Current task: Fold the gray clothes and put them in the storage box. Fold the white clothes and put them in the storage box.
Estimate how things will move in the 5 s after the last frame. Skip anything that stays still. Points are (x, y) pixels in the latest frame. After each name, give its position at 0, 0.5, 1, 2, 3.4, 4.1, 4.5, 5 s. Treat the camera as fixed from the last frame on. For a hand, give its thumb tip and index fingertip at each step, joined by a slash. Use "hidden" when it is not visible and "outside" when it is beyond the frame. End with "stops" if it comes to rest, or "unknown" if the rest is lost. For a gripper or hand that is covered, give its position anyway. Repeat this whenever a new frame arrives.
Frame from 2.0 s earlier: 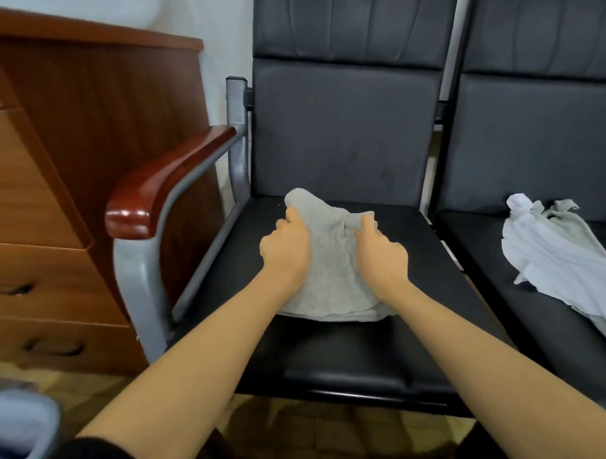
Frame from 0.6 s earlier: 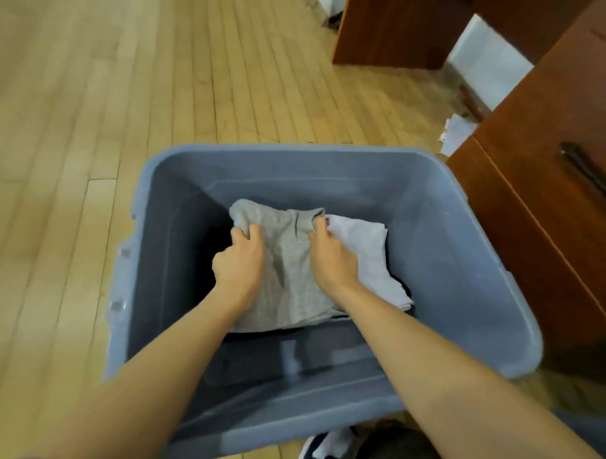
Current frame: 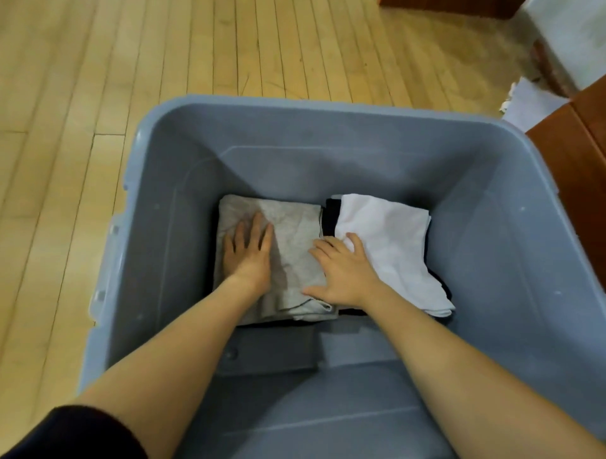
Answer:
folded gray garment: (279, 257) (271, 269) (271, 269) hidden hidden hidden hidden hidden
left hand: (261, 264)/(267, 220) (269, 257)/(271, 224) (438, 237)/(429, 225) unknown
right hand: (305, 285)/(312, 248) (310, 272)/(313, 241) (511, 270)/(492, 267) unknown

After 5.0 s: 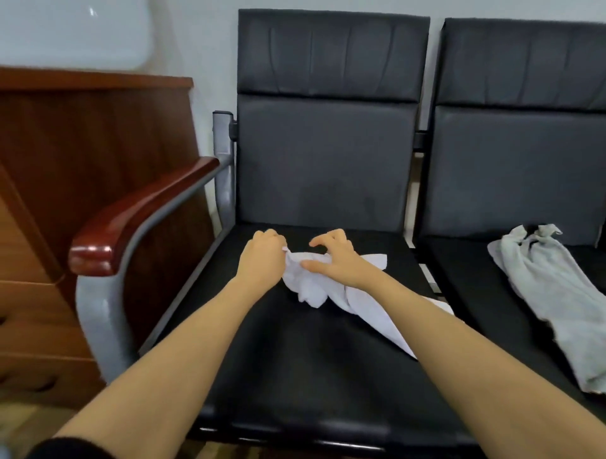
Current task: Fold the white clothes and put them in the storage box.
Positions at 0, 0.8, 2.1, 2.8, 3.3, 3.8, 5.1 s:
left hand: (275, 244)/(282, 244) (281, 268)/(287, 270) (262, 145)/(272, 133) (291, 143)/(287, 127) (316, 244)/(320, 239) (322, 278)/(322, 287) (281, 203)/(290, 189)
right hand: (304, 260)/(308, 245) (330, 262)/(325, 250) (399, 149)/(381, 139) (394, 141)/(388, 141) (364, 231)/(354, 236) (337, 291)/(340, 281) (395, 210)/(375, 214)

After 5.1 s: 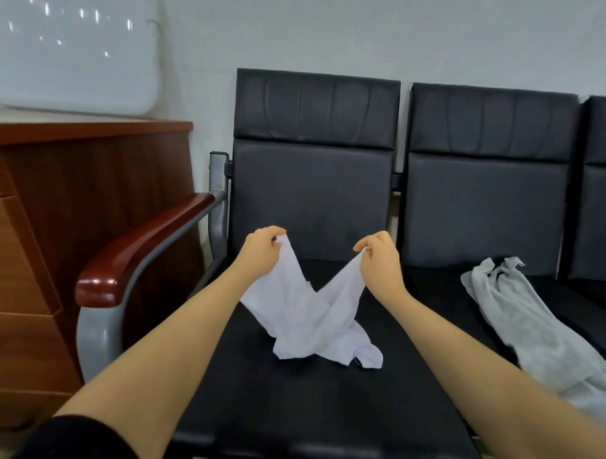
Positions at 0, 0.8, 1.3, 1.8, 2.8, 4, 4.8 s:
left hand: (272, 239)/(281, 227) (242, 307)/(251, 307) (253, 310)/(262, 302) (255, 246)/(263, 248) (202, 118)/(217, 82) (197, 143)/(207, 135) (204, 110)/(201, 117)
right hand: (373, 247)/(356, 250) (279, 315)/(287, 302) (296, 309)/(295, 305) (351, 262)/(340, 262) (429, 122)/(419, 93) (449, 153)/(432, 147) (451, 117)/(443, 128)

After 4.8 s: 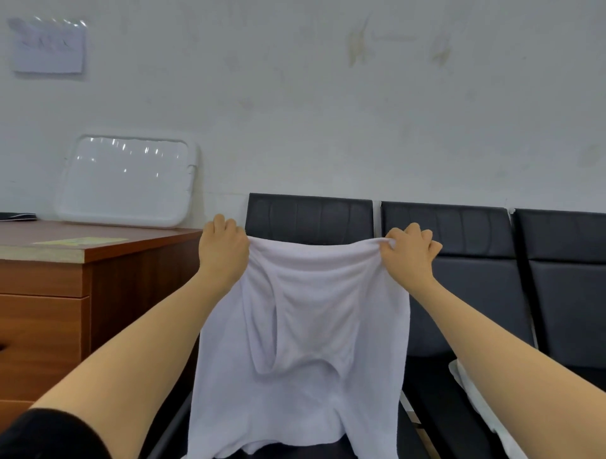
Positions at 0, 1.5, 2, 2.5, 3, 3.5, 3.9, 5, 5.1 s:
left hand: (237, 238)/(233, 241) (238, 342)/(239, 341) (246, 317)/(251, 309) (229, 362)/(237, 361) (231, 413)/(214, 439) (265, 419)/(260, 399) (221, 400)/(205, 395) (311, 375)/(319, 372) (319, 374)/(326, 371)
right hand: (394, 239)/(391, 245) (361, 329)/(354, 331) (357, 324)/(352, 323) (365, 366)/(356, 366) (360, 406)/(366, 426) (315, 417)/(323, 397) (311, 405)/(317, 394) (343, 407)/(351, 394) (353, 399)/(355, 387)

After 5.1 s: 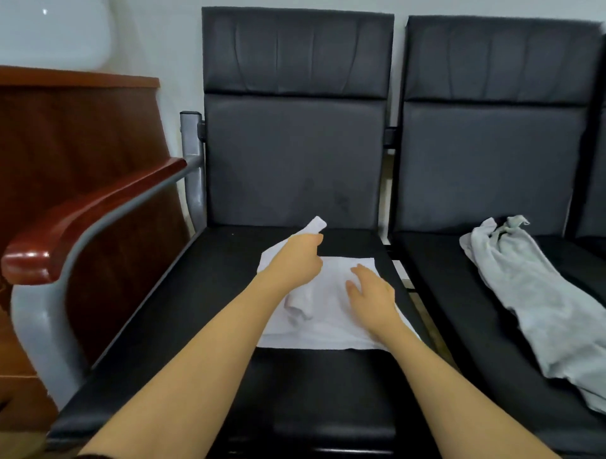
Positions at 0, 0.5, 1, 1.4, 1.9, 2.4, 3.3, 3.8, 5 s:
left hand: (305, 255)/(314, 251) (351, 274)/(358, 263) (288, 277)/(280, 267) (286, 292)/(281, 296) (282, 305)/(270, 303) (263, 272)/(257, 261) (243, 288)/(245, 262) (160, 287)/(161, 255) outside
right hand: (347, 281)/(351, 266) (379, 280)/(373, 278) (326, 288)/(315, 286) (319, 306)/(305, 303) (348, 303)/(333, 306) (313, 270)/(315, 280) (326, 272)/(330, 266) (264, 260)/(260, 258) outside

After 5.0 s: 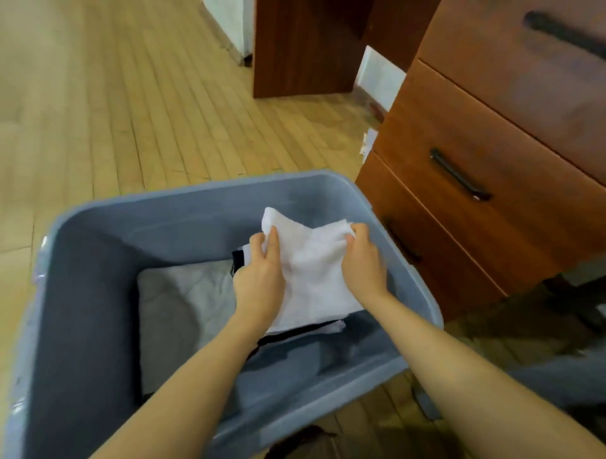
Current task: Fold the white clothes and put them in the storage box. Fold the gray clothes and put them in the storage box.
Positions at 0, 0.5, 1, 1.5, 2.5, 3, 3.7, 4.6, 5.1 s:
left hand: (269, 284)/(272, 240) (266, 259)/(259, 235) (269, 265)/(276, 251) (284, 289)/(279, 256) outside unknown
right hand: (352, 233)/(350, 227) (317, 265)/(321, 251) (325, 269)/(318, 254) (297, 281)/(299, 263) outside unknown

